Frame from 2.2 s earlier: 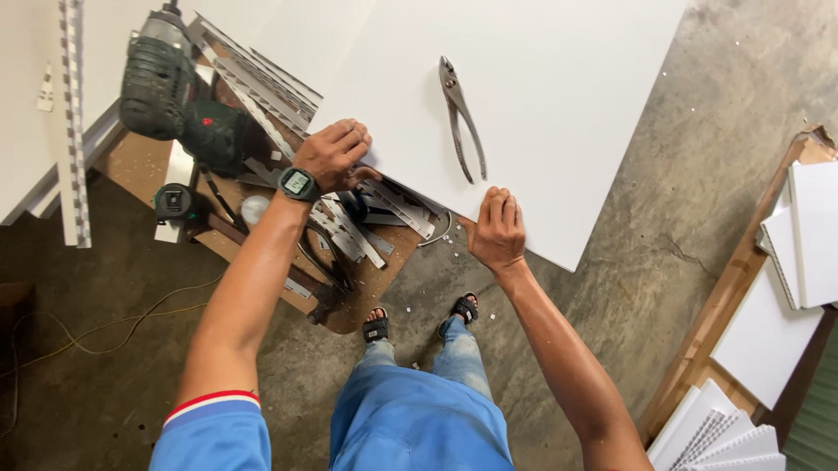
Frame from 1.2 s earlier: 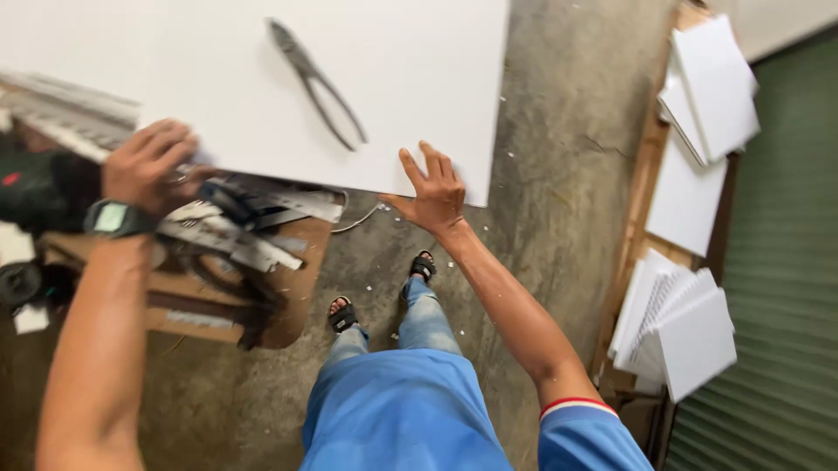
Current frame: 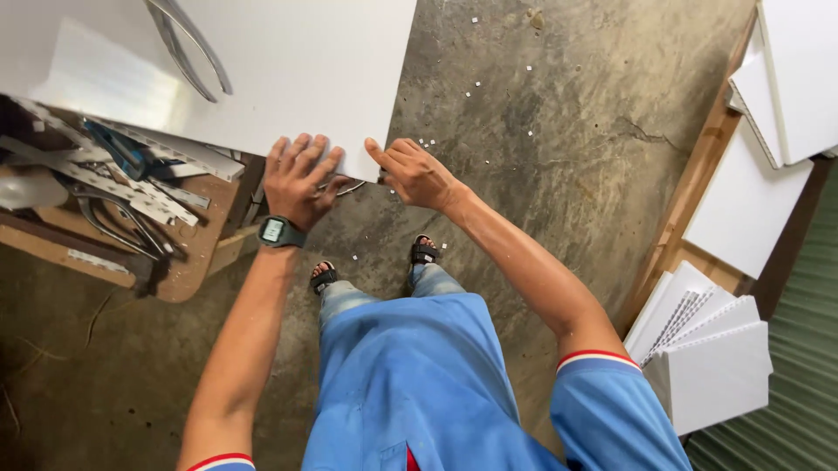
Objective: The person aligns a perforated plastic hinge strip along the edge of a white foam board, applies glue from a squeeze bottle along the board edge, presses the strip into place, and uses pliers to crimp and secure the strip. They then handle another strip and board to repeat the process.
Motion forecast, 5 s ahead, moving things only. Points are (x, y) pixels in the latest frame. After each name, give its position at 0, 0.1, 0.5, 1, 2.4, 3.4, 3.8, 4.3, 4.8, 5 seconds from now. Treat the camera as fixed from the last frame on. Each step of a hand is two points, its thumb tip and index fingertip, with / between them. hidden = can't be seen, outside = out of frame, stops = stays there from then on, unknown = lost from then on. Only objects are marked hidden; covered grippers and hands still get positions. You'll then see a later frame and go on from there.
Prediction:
left hand: (347, 174)/(338, 150) (350, 180)/(338, 155) (366, 190)/(330, 166) (374, 194)/(333, 171) (381, 189)/(342, 166) (384, 200)/(339, 173) (382, 201)/(341, 172) (265, 182)/(209, 175) (172, 129)/(102, 132) (175, 130)/(100, 128)
right hand: (386, 182)/(372, 137) (386, 180)/(368, 142) (381, 185)/(366, 157) (384, 186)/(370, 160) (385, 179)/(370, 162) (387, 183)/(372, 166) (388, 185)/(371, 167) (367, 166)/(354, 156) (324, 97)/(318, 61) (323, 93)/(316, 58)

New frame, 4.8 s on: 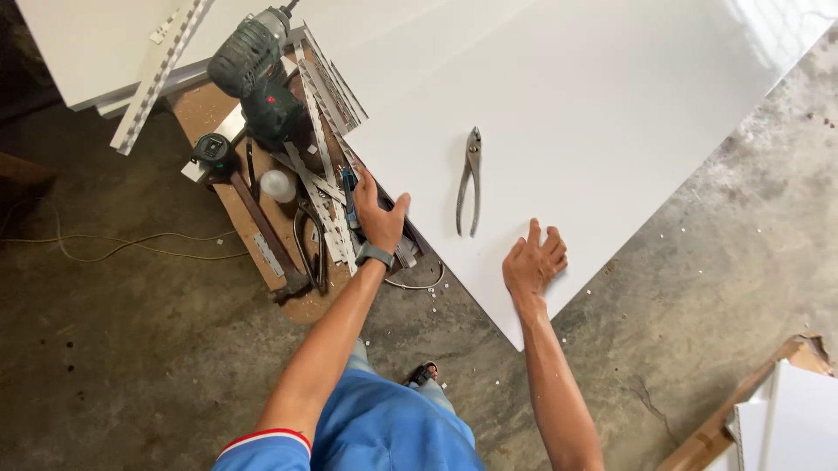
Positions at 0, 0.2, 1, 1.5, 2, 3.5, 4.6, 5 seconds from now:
short perforated white hinge strip: hidden hidden hidden hidden hidden (346, 239) (297, 158) (247, 171)
left hand: (407, 197)/(363, 169) (408, 198)/(363, 166) (416, 195)/(368, 164) (417, 193)/(366, 165) (396, 183)/(376, 170) (329, 232)/(315, 218) (291, 145)/(290, 136) (218, 163)/(231, 173)
right hand: (519, 244)/(533, 222) (521, 242)/(534, 221) (524, 242)/(536, 220) (526, 241)/(538, 221) (526, 241)/(538, 221) (538, 250)/(546, 236) (355, 231)/(323, 217) (351, 198)/(326, 184)

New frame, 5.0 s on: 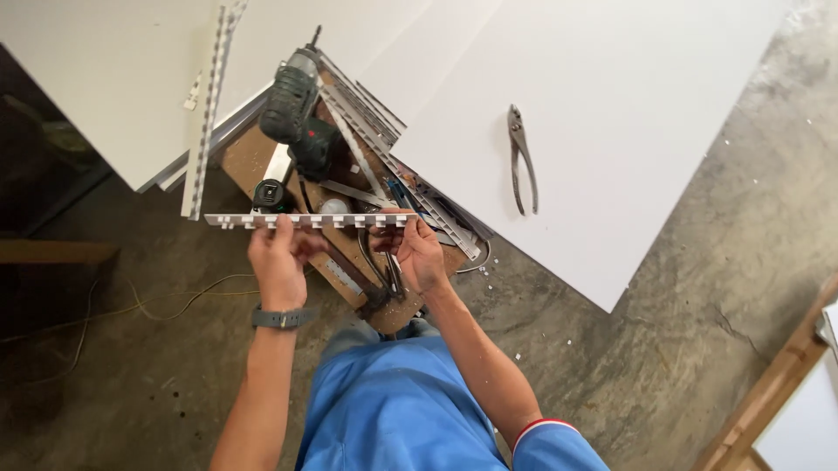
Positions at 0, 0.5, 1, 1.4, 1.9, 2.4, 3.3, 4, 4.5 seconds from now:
short perforated white hinge strip: (309, 220) (308, 256) (205, 233) (201, 207) (217, 197) (224, 204) (206, 195) (201, 207) (200, 205)
dark long-handled metal snips: (380, 255) (380, 255) (380, 255) (371, 254) (305, 257) (323, 267) (325, 270) (331, 264) (338, 260)
left hand: (283, 220)/(297, 226) (315, 249)/(325, 254) (209, 203)/(233, 201) (213, 179)/(232, 185) (291, 179)/(306, 183) (313, 192)/(320, 198) (303, 192)/(320, 197) (296, 195)/(314, 194) (295, 190)/(310, 194)
right hand: (412, 219)/(384, 212) (379, 231)/(361, 235) (378, 273)/(402, 255) (390, 285)/(390, 284) (319, 314)/(314, 270) (337, 326)/(360, 244) (334, 333)/(347, 250) (336, 318)/(335, 254) (340, 314)/(334, 263)

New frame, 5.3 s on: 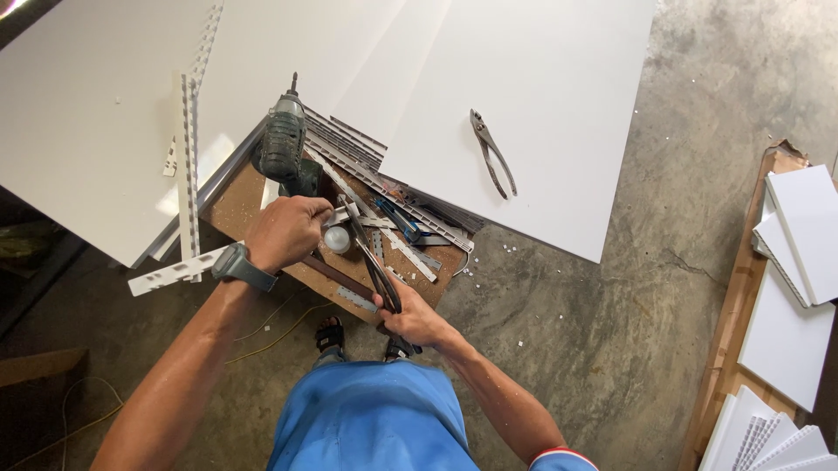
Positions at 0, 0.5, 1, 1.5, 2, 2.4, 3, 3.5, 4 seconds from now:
short perforated white hinge strip: (236, 255) (247, 251) (312, 281) (426, 257) (386, 220) (396, 197) (358, 178) (359, 179) (365, 180)
dark long-handled metal snips: (377, 270) (385, 254) (380, 252) (380, 258) stops
green cordless drill: (284, 143) (284, 143) (284, 143) (284, 143) (284, 143) (284, 143) (285, 155) (291, 159) (290, 175)
left hand: (317, 214)/(332, 216) (325, 213)/(330, 220) (342, 230)/(353, 245) (427, 245)/(421, 232) (385, 254)/(391, 243) (366, 190)/(369, 169) (289, 178)/(263, 107) (301, 181)/(276, 109) (371, 205)/(368, 197)
right hand: (382, 318)/(371, 256) (392, 305)/(381, 252) (370, 282)/(387, 244) (441, 253)/(428, 250) (453, 237)/(449, 234) (449, 213)/(444, 211) (408, 194)/(403, 196) stops

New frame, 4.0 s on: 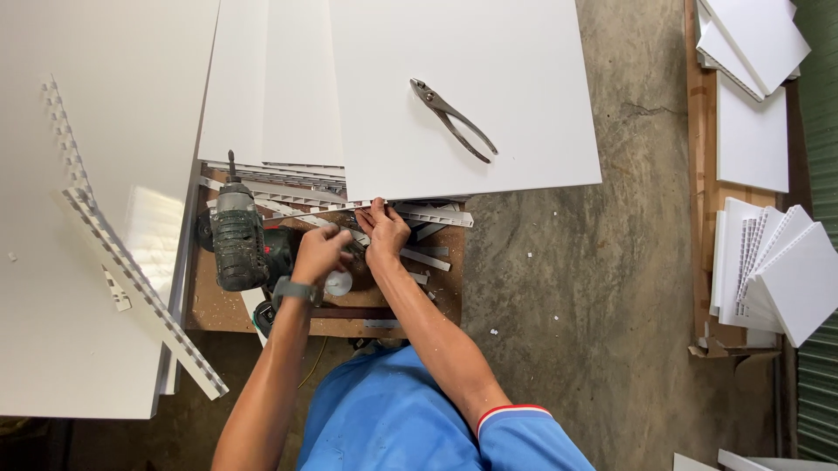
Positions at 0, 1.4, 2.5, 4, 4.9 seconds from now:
metal slip-joint pliers: (448, 115) (448, 115) (455, 123) (522, 318) (533, 337)
short perforated white hinge strip: (327, 209) (320, 217) (411, 297) (446, 269) (446, 312)
left hand: (347, 234)/(340, 225) (331, 210)/(334, 209) (407, 267)/(418, 241) (443, 269)/(453, 259) (432, 293)/(446, 267)
right hand: (378, 197)/(371, 202) (380, 212)/(370, 210) (458, 148)/(459, 130) (523, 303)/(534, 338) (537, 329)/(535, 341)

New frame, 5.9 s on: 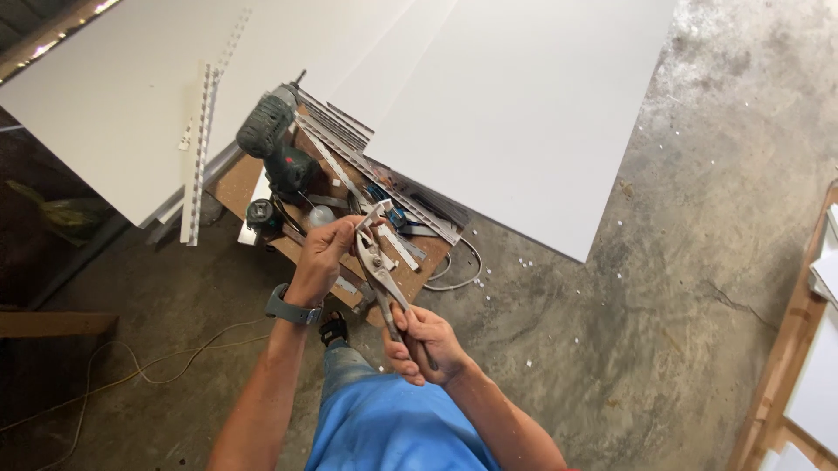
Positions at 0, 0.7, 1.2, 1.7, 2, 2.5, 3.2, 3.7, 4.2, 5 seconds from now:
metal slip-joint pliers: (386, 285) (370, 291) (401, 259) (365, 220) (357, 236) (357, 236) (357, 236) hidden hidden hidden
short perforated white hinge strip: (357, 229) (342, 247) (326, 289) (281, 329) (271, 332) (305, 276) (333, 249) (355, 251) (375, 250) (374, 252)
blue and black utility knife: (389, 207) (389, 207) (389, 207) (389, 207) (389, 207) (396, 202) (392, 215) (410, 246) (418, 251) (415, 258)
left hand: (353, 223)/(381, 224) (330, 231)/(354, 260) (295, 233)/(344, 236) (263, 280)/(296, 302) (261, 294)/(270, 290) (308, 257)/(312, 230) (337, 229)/(338, 215) (362, 234)/(368, 216) (377, 258)/(383, 232) (386, 251)/(390, 258)
right hand: (411, 306)/(405, 325) (405, 308)/(408, 320) (409, 280)/(406, 274) (364, 234)/(375, 222) (387, 234)/(386, 208) (400, 221)/(404, 205) (406, 242)/(404, 227) (398, 254)/(398, 230) (387, 259)/(422, 187) (397, 261)/(416, 184)

